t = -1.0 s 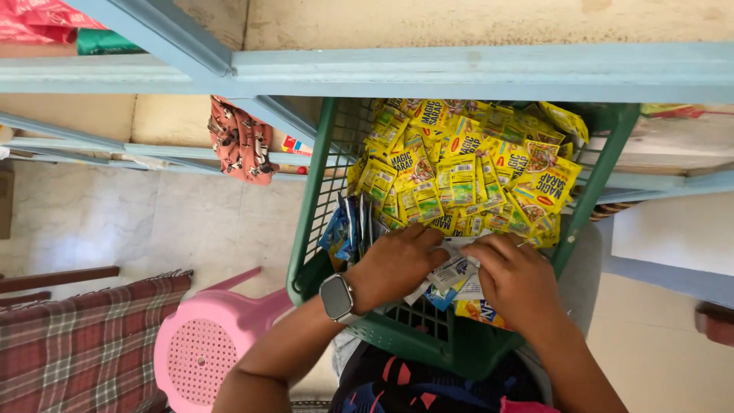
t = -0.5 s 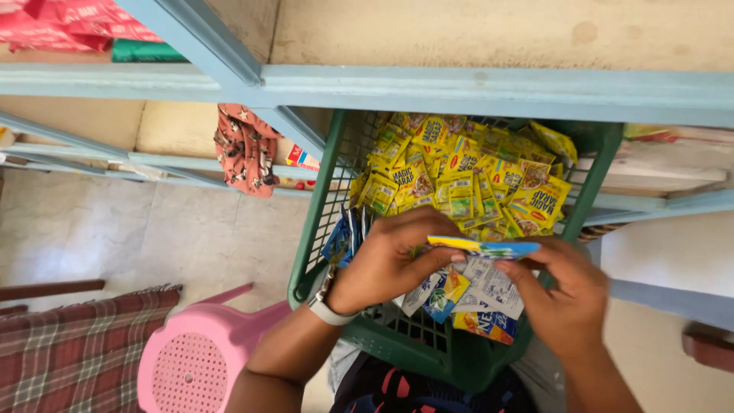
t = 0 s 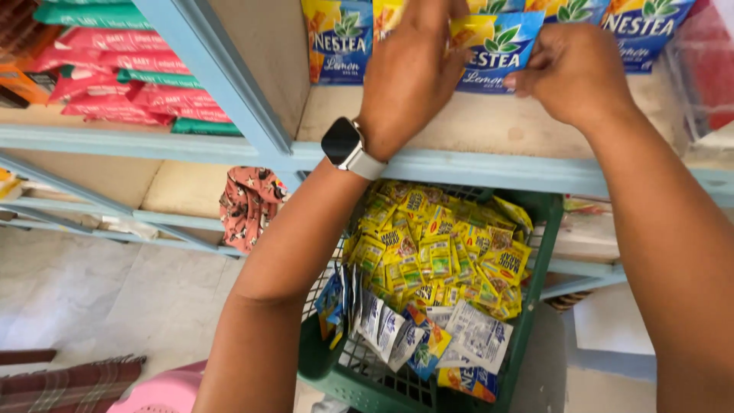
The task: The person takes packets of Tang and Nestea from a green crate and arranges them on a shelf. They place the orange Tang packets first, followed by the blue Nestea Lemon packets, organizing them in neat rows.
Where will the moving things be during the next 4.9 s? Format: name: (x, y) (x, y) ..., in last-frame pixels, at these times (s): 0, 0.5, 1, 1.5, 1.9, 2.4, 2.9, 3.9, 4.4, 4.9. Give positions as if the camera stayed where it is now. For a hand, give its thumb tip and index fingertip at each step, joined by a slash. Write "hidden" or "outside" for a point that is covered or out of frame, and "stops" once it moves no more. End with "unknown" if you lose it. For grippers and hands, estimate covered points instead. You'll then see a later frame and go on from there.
blue Nestea Lemon packet: (494, 52) (485, 41) (485, 37) (486, 30) hidden hidden hidden (485, 37) stops
blue Nestea Lemon packet: (477, 335) (477, 335) (477, 335) (477, 335) (477, 335) (474, 317) (476, 317) (624, 144) (564, 44) (562, 37)
left hand: (471, 58)/(460, 28) (467, 92)/(481, 73) (466, 91)/(485, 68) (466, 90)/(486, 69) (503, 78)/(503, 68) (449, 346)/(455, 337) (447, 353)/(461, 330) (541, 141)/(549, 134) (519, 120)/(515, 103) (519, 124)/(517, 108)
right hand: (510, 79)/(519, 65) (503, 72)/(520, 52) (508, 67)/(530, 61) (508, 67)/(524, 62) (550, 79)/(565, 85) (474, 328)/(485, 321) (497, 350)/(484, 334) (603, 164)/(621, 140) (577, 79)/(594, 64) (570, 71)/(594, 55)

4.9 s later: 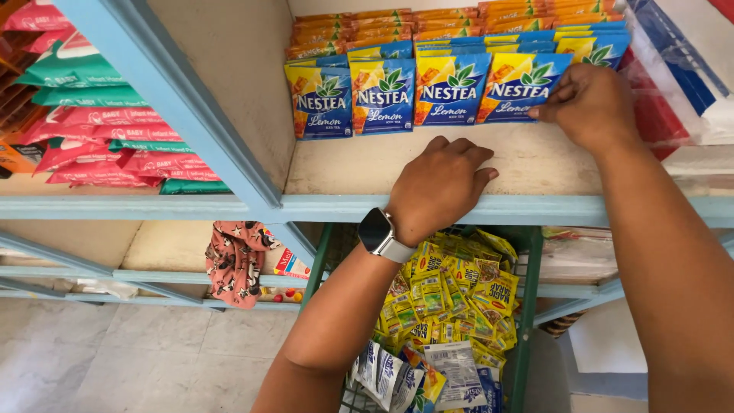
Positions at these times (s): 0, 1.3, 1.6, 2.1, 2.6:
blue Nestea Lemon packet: (522, 87) (523, 90) (523, 90) (526, 133) (520, 84)
left hand: (490, 173)/(488, 157) (487, 163)/(489, 148) (495, 152)/(485, 149) (495, 155)/(484, 143) (498, 159)/(484, 148)
right hand: (532, 117)/(552, 103) (555, 107)/(581, 72) (575, 148)/(593, 129) (544, 166)/(551, 123) (537, 102)/(567, 52)

